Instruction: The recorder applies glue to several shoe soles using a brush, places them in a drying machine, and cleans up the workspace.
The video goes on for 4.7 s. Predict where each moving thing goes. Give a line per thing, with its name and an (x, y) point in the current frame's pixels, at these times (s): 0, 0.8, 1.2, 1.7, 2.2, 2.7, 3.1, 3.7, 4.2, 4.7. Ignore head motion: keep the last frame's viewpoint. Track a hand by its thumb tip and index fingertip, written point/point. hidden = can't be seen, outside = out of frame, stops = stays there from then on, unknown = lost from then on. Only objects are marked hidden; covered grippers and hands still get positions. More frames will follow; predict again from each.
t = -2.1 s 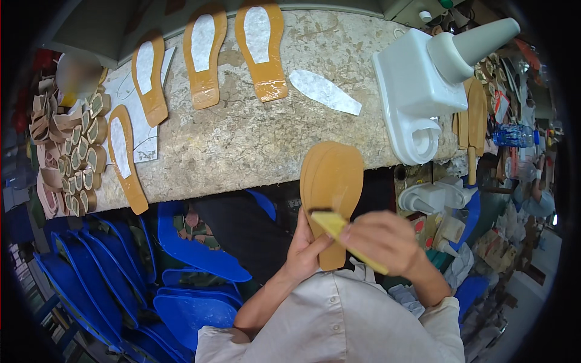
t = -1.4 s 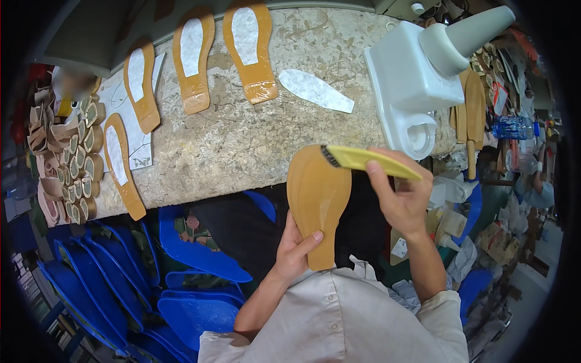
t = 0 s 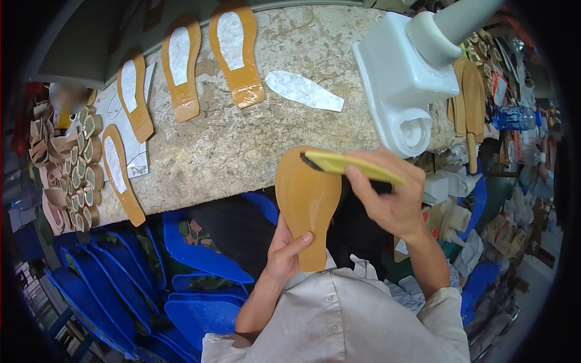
yellow glue brush: (350, 166) (433, 132) (354, 199) (336, 224) (348, 267) (367, 210) (373, 200) (369, 223) (348, 227) (441, 140)
tan shoe sole: (310, 204) (302, 196) (315, 193) (315, 191) (315, 188) (305, 193) (306, 193) (308, 193) (306, 194) (297, 192)
left hand: (312, 236)/(300, 196) (279, 231)/(288, 189) (250, 221)/(300, 185) unknown
right hand: (362, 167)/(359, 153) (438, 135)/(431, 123) (360, 205)/(357, 186) (343, 226)/(333, 214) (354, 264)/(346, 259) (378, 219)/(364, 211) (386, 210)/(372, 202) (373, 227)/(363, 218) (361, 242)/(353, 231) (448, 144)/(447, 131)

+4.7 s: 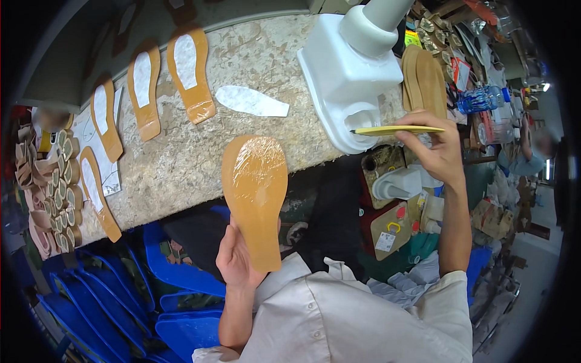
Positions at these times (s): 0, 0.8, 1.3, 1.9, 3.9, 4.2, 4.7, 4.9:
yellow glue brush: (396, 130) (306, 243) (310, 278) (326, 272) (262, 227) (254, 225) (286, 252) (280, 191)
tan shoe sole: (257, 198) (271, 191) (271, 191) (269, 193) (259, 197) (263, 195) (263, 198) (260, 200)
white insole pad: (251, 102) (251, 102) (251, 102) (251, 102) (239, 186) (243, 189) (260, 192) (256, 193)
left hand: (230, 227)/(244, 197) (224, 225)/(259, 191) (215, 226)/(260, 189) (218, 223)/(259, 190) (242, 232)/(249, 197) (243, 230)/(250, 199) (242, 226)/(251, 194) (238, 222)/(245, 192)
right hand: (403, 132)/(401, 120) (312, 247)/(302, 235) (314, 282)/(302, 273) (336, 279)/(320, 273) (282, 233)/(251, 209) (271, 237)/(239, 220) (301, 261)/(272, 251) (285, 198)/(275, 180)

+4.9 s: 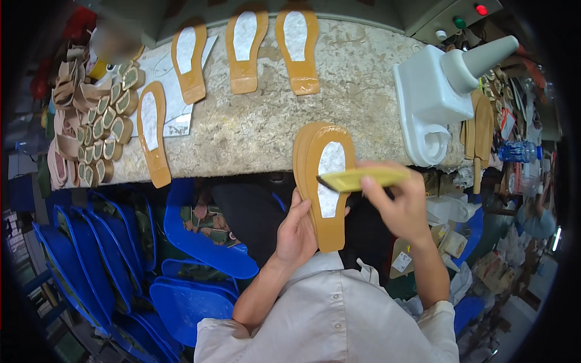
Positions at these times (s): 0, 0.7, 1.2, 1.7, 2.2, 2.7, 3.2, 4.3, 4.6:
yellow glue brush: (363, 179) (451, 193) (474, 195) (449, 154) (414, 174) (389, 172) (360, 213) (395, 185) (363, 212)
tan shoe sole: (330, 185) (364, 73) (383, 51) stops
tan shoe sole: hidden hidden (339, 16) (323, 174) (342, 189) (343, 200) (346, 200) (338, 201) (339, 202)
white insole pad: (330, 177) (370, 60) (385, 40) stops
left hand: (307, 200)/(316, 174) (355, 73)/(350, 56) (350, 25)/(335, 11) (318, 192)/(315, 167) (341, 222)/(333, 185) (340, 232)/(336, 197) (341, 233)/(335, 198) stops
right hand: (366, 186)/(360, 169) (460, 199)/(457, 180) (475, 199)/(475, 188) (449, 162)/(447, 149) (420, 174)/(417, 160) (388, 181)/(392, 163) (362, 227)/(358, 205) (395, 187)/(399, 175) (370, 222)/(370, 204)

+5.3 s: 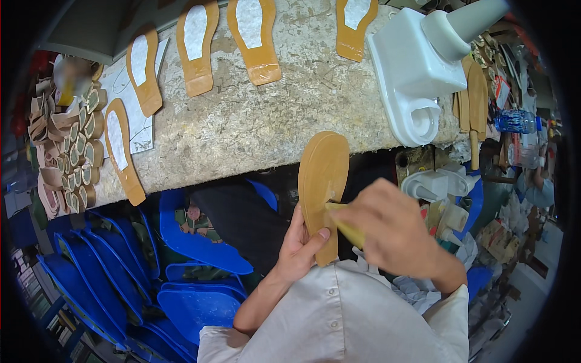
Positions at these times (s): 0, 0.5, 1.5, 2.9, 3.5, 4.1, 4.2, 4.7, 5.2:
yellow glue brush: (349, 226) (368, 138) (377, 156) (445, 130) (350, 206) (348, 176) (349, 210) (349, 259) (368, 250)
tan shoe sole: (324, 192) (322, 194) (308, 190) (308, 176) (323, 171) (324, 171) (325, 170) (325, 168) (321, 173)
left hand: (327, 233)/(315, 190) (323, 233)/(312, 189) (303, 228)/(301, 185) (275, 214)/(291, 174) (251, 202)/(310, 170) (251, 197)/(309, 166) (250, 198)/(312, 167) (253, 196)/(309, 162) (249, 193)/(306, 160)
right hand: (355, 227)/(344, 211) (369, 143)/(362, 132) (382, 164)/(382, 150) (445, 134)/(441, 122) (352, 209)/(349, 196) (356, 188)/(349, 173) (355, 212)/(345, 202) (355, 267)/(350, 261) (372, 266)/(368, 258)

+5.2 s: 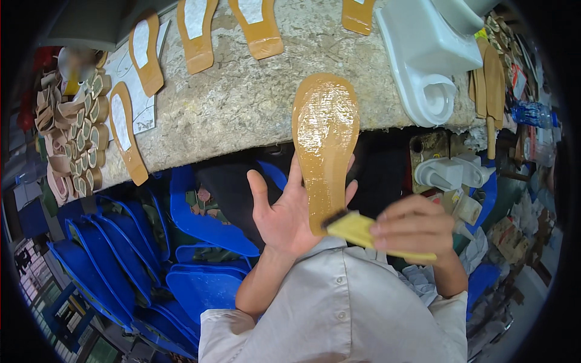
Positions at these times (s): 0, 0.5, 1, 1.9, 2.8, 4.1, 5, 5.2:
yellow glue brush: (374, 235) (371, 206) (379, 188) (400, 151) (345, 62) (456, 152) (403, 184) (407, 142)
tan shoe sole: (326, 150) (321, 147) (317, 149) (320, 146) (329, 145) (295, 99) stops
white insole pad: hidden hidden hidden hidden hidden (43, 84) (42, 71) (64, 55)
left hand: (250, 171)/(311, 136) (291, 176)/(303, 141) (294, 182)/(298, 146) (295, 176)/(295, 144) (300, 171)/(308, 145) (179, 66)/(159, 51) (58, 67)/(56, 69) (104, 64)/(96, 58)
right hand: (377, 253)/(373, 244) (384, 217)/(369, 207) (391, 204)/(377, 191) (394, 155)/(395, 139) (352, 66)/(344, 49) (470, 139)/(441, 133) (418, 160)/(406, 157) (365, 140)/(361, 120)

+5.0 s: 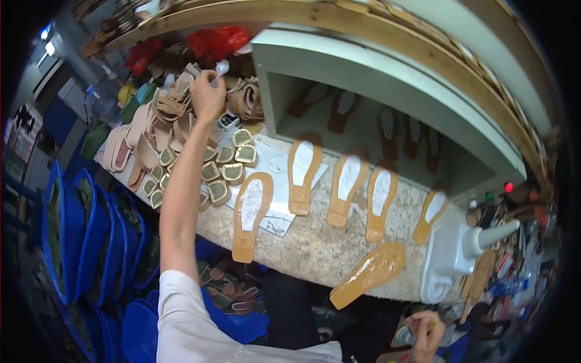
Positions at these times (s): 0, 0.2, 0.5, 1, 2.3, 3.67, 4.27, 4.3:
yellow glue brush: (409, 327) (420, 307) (410, 283) (404, 251) (416, 313) (465, 309) (450, 289) (450, 287)
tan shoe sole: (369, 273) (369, 273) (369, 273) (369, 273) (380, 265) (418, 204) stops
tan shoe sole: hidden hidden hidden hidden hidden (370, 257) (364, 308) (364, 308)
white insole pad: (221, 71) (321, 155) (383, 285) (389, 268) (392, 267) (423, 195) stops
left hand: (221, 80)/(216, 77) (293, 162)/(290, 149) (364, 295)/(369, 268) (356, 286)/(367, 275) (361, 282)/(375, 245) (352, 276)/(355, 243) (359, 323)/(361, 303) (359, 323)/(362, 303)
right hand: (421, 316)/(414, 314) (402, 302)/(403, 292) (386, 280)/(385, 274) (389, 258)/(395, 253) (400, 308)/(404, 305) (472, 308)/(468, 300) (449, 295)/(449, 287) (449, 292)/(448, 285)

